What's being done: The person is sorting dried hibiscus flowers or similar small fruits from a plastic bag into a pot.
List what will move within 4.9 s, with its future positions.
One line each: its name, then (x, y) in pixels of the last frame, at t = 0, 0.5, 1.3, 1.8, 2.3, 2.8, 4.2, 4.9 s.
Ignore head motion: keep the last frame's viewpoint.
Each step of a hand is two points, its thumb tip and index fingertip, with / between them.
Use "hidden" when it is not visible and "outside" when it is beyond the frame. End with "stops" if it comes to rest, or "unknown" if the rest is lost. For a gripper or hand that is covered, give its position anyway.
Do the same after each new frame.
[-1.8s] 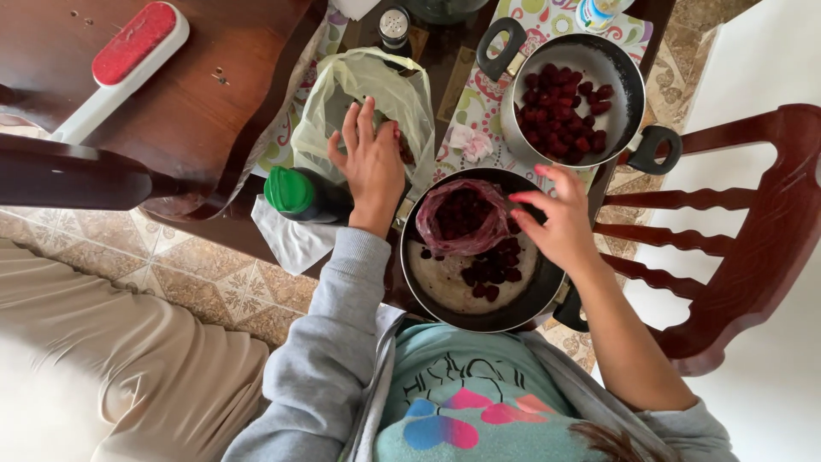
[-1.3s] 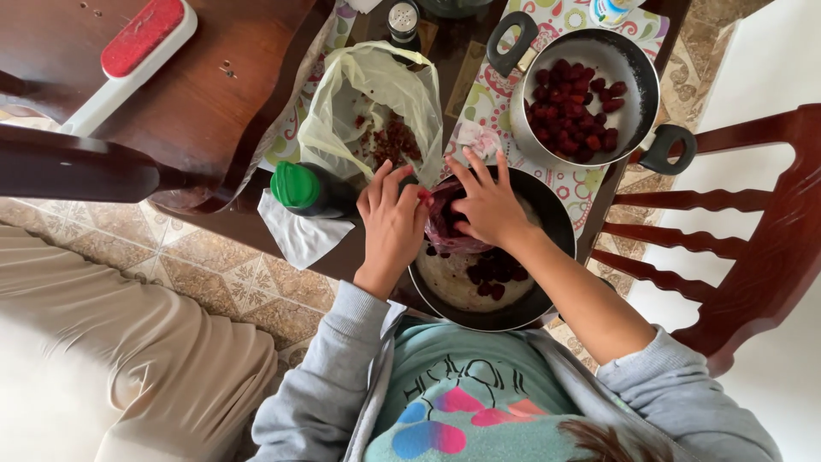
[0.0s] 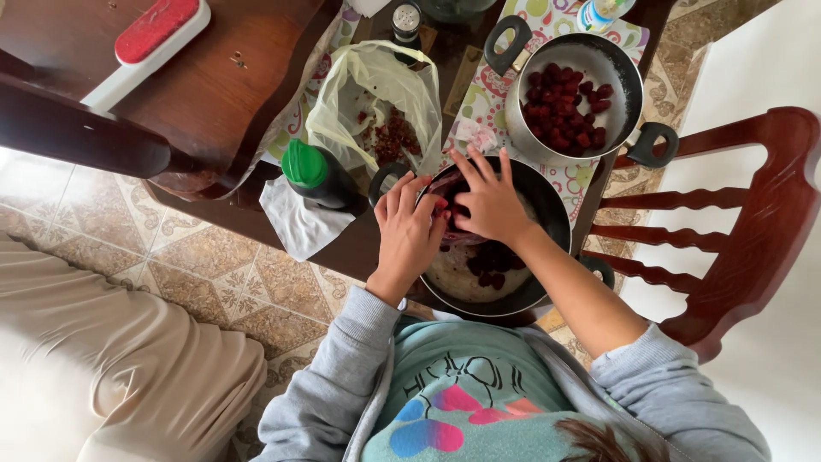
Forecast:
pink-stained plastic bag of berries: (455, 213) (490, 195) stops
dark red berry: (449, 212) (497, 213) (522, 216) (517, 219) (517, 221) (514, 221) (539, 230) (530, 226)
left hand: (444, 217)/(438, 200) (482, 222)/(484, 206) (504, 234)/(504, 212) (504, 223)/(502, 211) (504, 226)/(505, 216) (502, 235)/(503, 214) (523, 239)/(526, 226) (514, 232)/(513, 224)
right hand: (457, 220)/(464, 207) (503, 225)/(495, 199) (519, 233)/(526, 210) (512, 233)/(529, 211) (514, 235)/(532, 216) (522, 230)/(531, 229) (541, 251)/(535, 218) (526, 243)/(535, 211)

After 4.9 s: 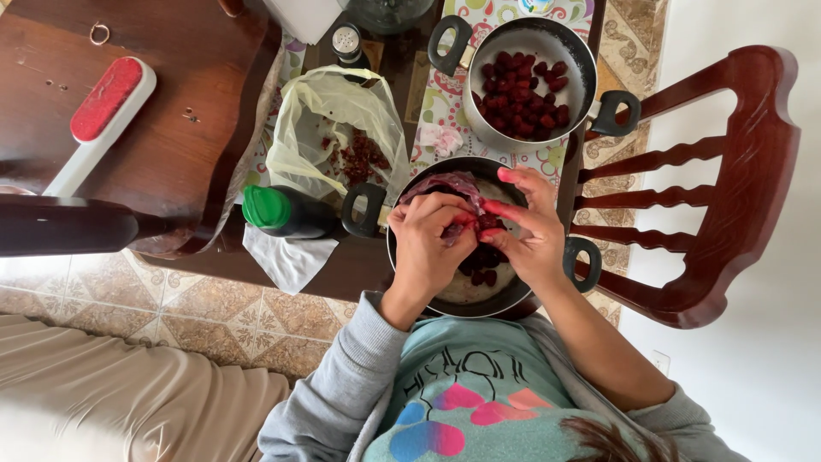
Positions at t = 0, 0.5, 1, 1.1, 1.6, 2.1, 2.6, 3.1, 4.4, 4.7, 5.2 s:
pink-stained plastic bag of berries: (440, 201) (440, 201) (440, 201) (440, 201) (440, 201) (440, 201) (440, 201) (440, 201) (463, 207) (474, 202) (494, 207)
dark red berry: (485, 223) (478, 229) (485, 233) (487, 233) (502, 228) (490, 224) (560, 95) hidden hidden hidden hidden
small berry stem: hidden hidden hidden hidden (456, 223) (473, 219) (386, 155) hidden hidden hidden hidden
left hand: (472, 232)/(469, 225) (469, 233)/(470, 220) (469, 244)/(473, 237) (472, 243)/(479, 238) (454, 228)/(461, 220) (473, 232)/(471, 211) (395, 161)/(389, 150) (362, 134)/(354, 122) (378, 115)/(371, 63) (427, 183)/(408, 133) (473, 231)/(470, 227)
right hand: (483, 241)/(487, 208) (477, 241)/(482, 214) (491, 252)/(485, 227) (494, 250)/(485, 226) (521, 235)/(495, 218) (502, 236)/(483, 220) (547, 104)/(560, 84) (594, 104)/(599, 90) (488, 208)/(492, 200) (520, 208)/(515, 200) (511, 214)/(503, 189)

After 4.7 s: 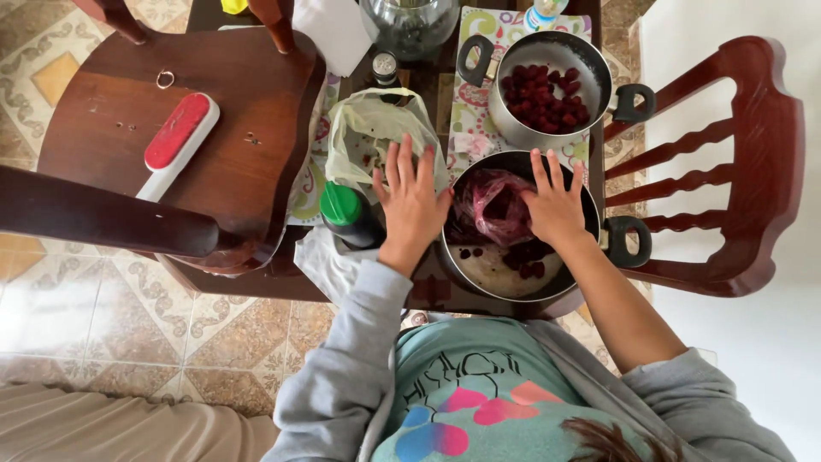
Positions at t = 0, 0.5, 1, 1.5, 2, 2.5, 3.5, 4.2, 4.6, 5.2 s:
pink-stained plastic bag of berries: (493, 207) (512, 207) (508, 212) (503, 207) (507, 208) (519, 205) (464, 214) stops
dark red berry: hidden hidden hidden hidden hidden (531, 194) (526, 208) (515, 207) (521, 221) (523, 218)
left hand: (446, 193)/(425, 146) (494, 236)/(491, 232) (490, 233)/(483, 234) (487, 222)/(484, 213) (486, 225)/(483, 213) (504, 224)/(505, 198) (510, 212)/(514, 200) (505, 214)/(503, 192) (509, 230)/(510, 215) (508, 232)/(511, 223)
right hand: (536, 212)/(530, 205) (528, 218)/(518, 195) (518, 218)/(512, 201) (506, 222)/(497, 213) (505, 232)/(497, 220) (530, 211)/(539, 190) (525, 217)/(532, 196) (517, 217)/(522, 197) (529, 234)/(533, 213) (525, 239)/(518, 211)

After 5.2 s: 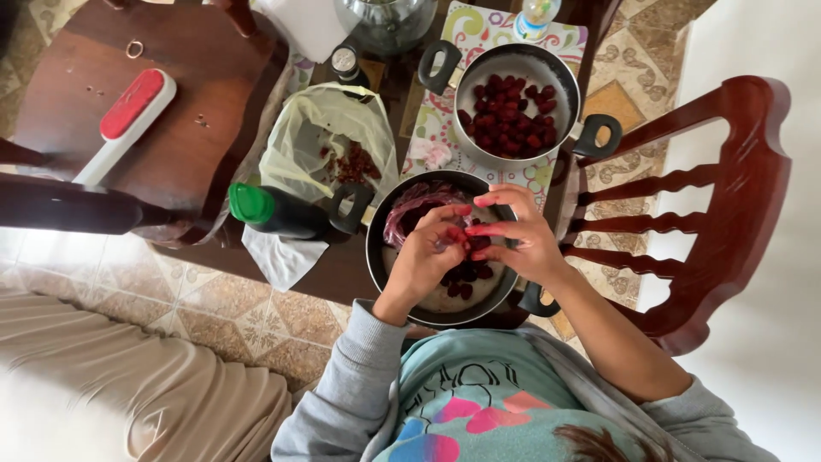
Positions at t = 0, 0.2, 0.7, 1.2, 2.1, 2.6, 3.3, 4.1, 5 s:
dark red berry: (477, 240) (474, 244) (485, 231) (502, 224) (489, 207) (475, 209) (473, 217) (508, 190) hidden
small berry stem: hidden hidden (447, 239) (440, 230) (356, 151) hidden hidden hidden hidden
left hand: (460, 252)/(465, 243) (457, 252)/(471, 239) (430, 241)/(460, 220) (438, 237)/(448, 231) (356, 160)/(352, 154) (461, 226)/(450, 209) (454, 231)/(452, 214) (338, 142)/(331, 139) (345, 146)/(341, 135)
right hand: (476, 261)/(473, 232) (474, 267)/(467, 239) (485, 250)/(483, 225) (521, 230)/(492, 224) (504, 209)/(484, 195) (481, 225)/(473, 201) (472, 230)/(476, 203) (522, 196)/(513, 182) (544, 128)/(552, 108)

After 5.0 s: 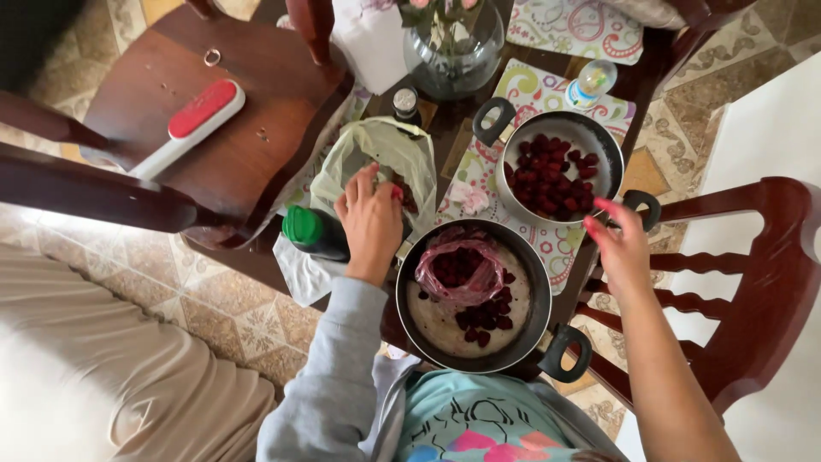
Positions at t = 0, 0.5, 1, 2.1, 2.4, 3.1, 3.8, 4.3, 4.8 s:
pink-stained plastic bag of berries: (459, 267) (459, 267) (479, 286) (457, 279) (453, 277) (458, 272) (513, 292) stops
left hand: (396, 199)/(393, 189) (414, 215)/(409, 197) (454, 284)/(450, 261) (434, 295)/(436, 286) (436, 298)/(437, 284) (447, 308)/(442, 286) (501, 292)/(482, 263) (503, 279)/(483, 248) (500, 280)/(479, 250)
right hand: (587, 218)/(596, 200) (563, 245)/(567, 223) (521, 261)/(525, 241) (493, 279)/(496, 262) (471, 278)/(476, 265) (470, 283)/(473, 263) (602, 334)/(571, 280) outside/(597, 443) (597, 458)/(617, 444)

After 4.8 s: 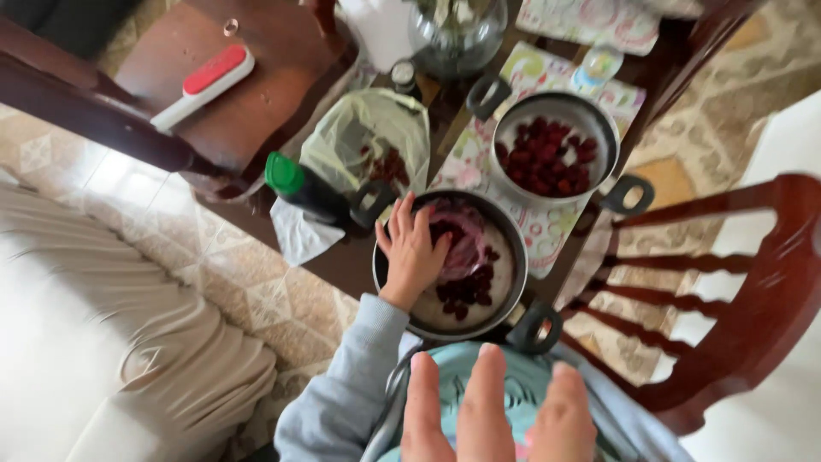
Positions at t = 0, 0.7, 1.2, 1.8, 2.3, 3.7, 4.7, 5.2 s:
pink-stained plastic bag of berries: (453, 240) (436, 225) (417, 221) (423, 221) (418, 214) (414, 211) (414, 212) (415, 220)
left hand: (444, 235)/(425, 205) (413, 239)/(402, 209) (403, 237)/(398, 213) (411, 236)/(405, 214) (417, 226)/(418, 217) (429, 231)/(430, 215) (413, 225)/(410, 209) (405, 230)/(406, 215)
right hand: (444, 377)/(456, 361) (454, 239)/(451, 223) (430, 234)/(433, 231) (436, 228)/(443, 221) (443, 227)/(446, 219) (446, 221)/(449, 220) (452, 175)/(460, 173) (377, 125)/(371, 113)

